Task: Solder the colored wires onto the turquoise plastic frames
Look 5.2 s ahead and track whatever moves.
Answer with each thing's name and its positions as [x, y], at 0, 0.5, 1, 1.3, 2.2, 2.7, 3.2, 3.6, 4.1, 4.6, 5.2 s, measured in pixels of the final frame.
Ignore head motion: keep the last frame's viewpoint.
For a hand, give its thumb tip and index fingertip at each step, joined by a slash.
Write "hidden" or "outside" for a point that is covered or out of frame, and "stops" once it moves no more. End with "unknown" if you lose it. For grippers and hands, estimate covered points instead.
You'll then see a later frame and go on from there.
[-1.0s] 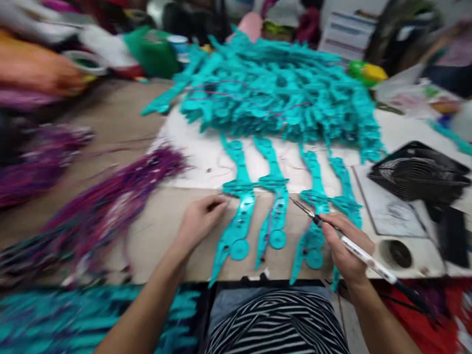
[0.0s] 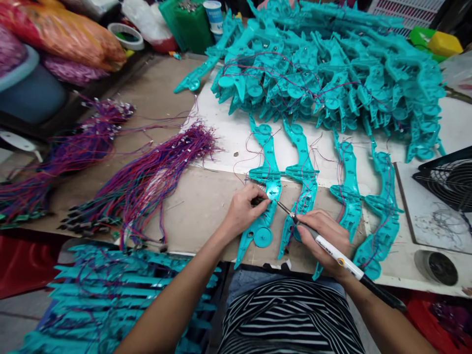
white soldering iron: [329, 249] [324, 249] [334, 249] [365, 254] [411, 274] [409, 272] [396, 261] [382, 259] [371, 258] [371, 259] [391, 263]
left hand: [267, 200]/[266, 202] [267, 200]/[267, 203] [267, 200]/[267, 203] [268, 200]/[267, 202] [291, 207]/[288, 204] [303, 203]/[300, 204] [307, 199]/[302, 201] [301, 206]/[300, 209] [296, 207]/[297, 211] [297, 207]/[298, 211] [301, 208]/[300, 205]
right hand: [299, 226]/[292, 220] [296, 226]/[290, 221] [304, 226]/[298, 220] [329, 226]/[325, 219] [373, 239]/[369, 232] [370, 239]/[369, 232] [360, 233]/[357, 225] [349, 233]/[346, 228] [338, 234]/[336, 230] [339, 235]/[336, 230] [355, 236]/[354, 229]

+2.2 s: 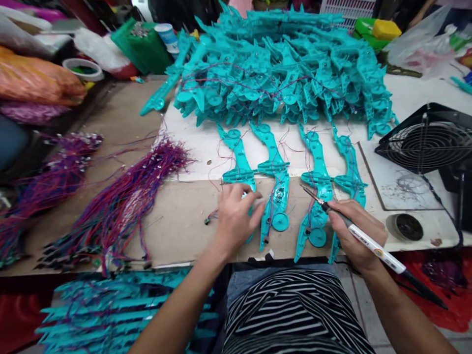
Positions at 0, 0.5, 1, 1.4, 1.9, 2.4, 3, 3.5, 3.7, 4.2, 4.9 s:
white soldering iron: [359, 234] [360, 233] [351, 227] [340, 228] [333, 229] [334, 231] [348, 230] [350, 229] [347, 229] [339, 229] [340, 229]
left hand: [262, 200]/[260, 198] [279, 195]/[275, 196] [275, 190]/[272, 192] [275, 197]/[274, 201] [272, 200]/[273, 203] [272, 200]/[274, 203] [275, 200]/[274, 197] [272, 201]/[274, 201] stops
right hand: [330, 212]/[324, 207] [329, 212]/[325, 206] [321, 209]/[316, 203] [312, 211]/[307, 208] [305, 215]/[301, 212] [306, 216]/[301, 212] [319, 214]/[315, 207] [321, 213]/[315, 206] [318, 213]/[314, 208] [310, 216]/[304, 211] [310, 214]/[305, 209]

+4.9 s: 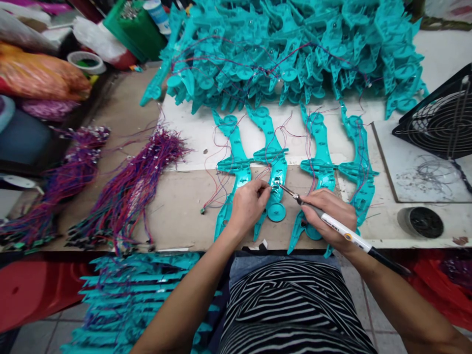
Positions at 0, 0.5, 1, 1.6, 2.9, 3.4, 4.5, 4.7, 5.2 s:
white soldering iron: [334, 224] [349, 223] [356, 224] [339, 213] [364, 215] [404, 233] [337, 210] [349, 209] [371, 217]
left hand: [267, 189]/[270, 192] [267, 189]/[269, 192] [266, 198]/[269, 201] [274, 178]/[274, 181] stops
right hand: [303, 206]/[296, 201] [316, 203]/[310, 197] [322, 202]/[316, 196] [309, 194]/[303, 191] [329, 193]/[324, 185] [360, 204]/[358, 196] [308, 193]/[302, 188] [317, 192]/[312, 186] [335, 195]/[332, 186]

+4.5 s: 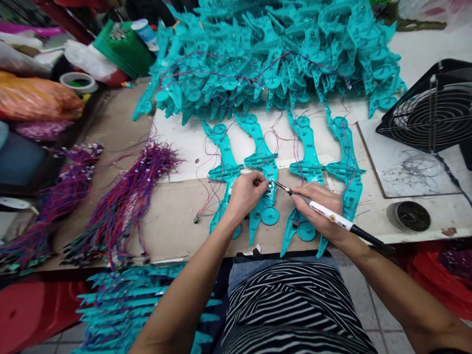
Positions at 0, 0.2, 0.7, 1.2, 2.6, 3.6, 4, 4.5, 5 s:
white soldering iron: [322, 210] [332, 209] [352, 215] [392, 225] [358, 215] [380, 247] [377, 251] [377, 252] [423, 256]
left hand: [265, 182]/[266, 185] [266, 182]/[266, 185] [265, 183]/[266, 186] [270, 184]/[270, 182] [303, 203]/[304, 198] [301, 203]/[303, 207] stops
right hand: [294, 196]/[288, 191] [302, 194]/[297, 188] [319, 196]/[315, 188] [354, 201]/[349, 192] [330, 199]/[328, 190] [345, 225]/[339, 222] [343, 229]/[336, 226] [343, 229]/[336, 228] [377, 226]/[374, 220]

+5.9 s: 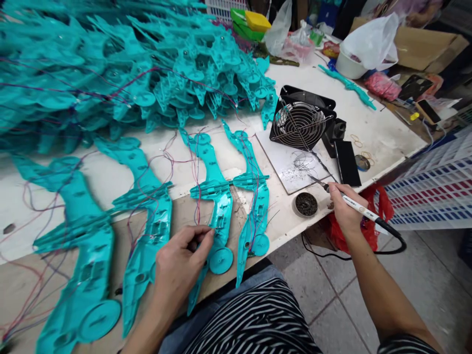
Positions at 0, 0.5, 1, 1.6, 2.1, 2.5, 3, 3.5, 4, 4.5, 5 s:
white soldering iron: [350, 202] [349, 201] [319, 226] [276, 247] [272, 252] [278, 250] [289, 249] [317, 247] [326, 238] [331, 237] [342, 242]
left hand: [213, 231]/[213, 233] [208, 222]/[206, 218] [214, 213]/[212, 210] [216, 218]/[218, 221] [216, 218]/[217, 222] [216, 218]/[217, 222] [215, 219]/[217, 221] [229, 218]/[227, 217] [270, 213]/[263, 210] [277, 215]/[271, 213] [274, 212]/[276, 215]
right hand: [331, 186]/[326, 184] [334, 186]/[330, 185] [288, 210]/[281, 206] [251, 232]/[241, 232] [248, 238]/[239, 237] [254, 234]/[245, 234] [264, 232]/[255, 230] [292, 224]/[283, 221] [305, 222]/[301, 209] [309, 218]/[308, 210] [319, 220]/[320, 212]

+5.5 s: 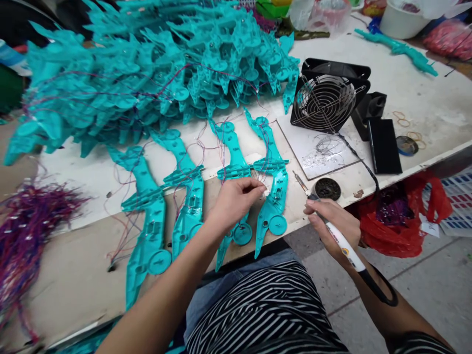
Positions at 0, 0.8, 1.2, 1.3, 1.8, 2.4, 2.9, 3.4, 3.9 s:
white soldering iron: [333, 231] [332, 230] [328, 232] [329, 233] [341, 232] [339, 239] [329, 244] [324, 247] [331, 242]
left hand: [267, 188]/[266, 193] [274, 188]/[277, 191] [274, 188]/[276, 191] [274, 188]/[276, 191] [274, 188]/[277, 191] [266, 192]/[268, 193] [269, 198]/[271, 200] stops
right hand: [311, 216]/[306, 203] [311, 211]/[300, 206] [307, 214]/[297, 209] [309, 214]/[299, 209] [317, 211]/[309, 204] [314, 217]/[305, 211] [306, 223]/[295, 219] [302, 226]/[290, 222] [307, 225]/[299, 214]

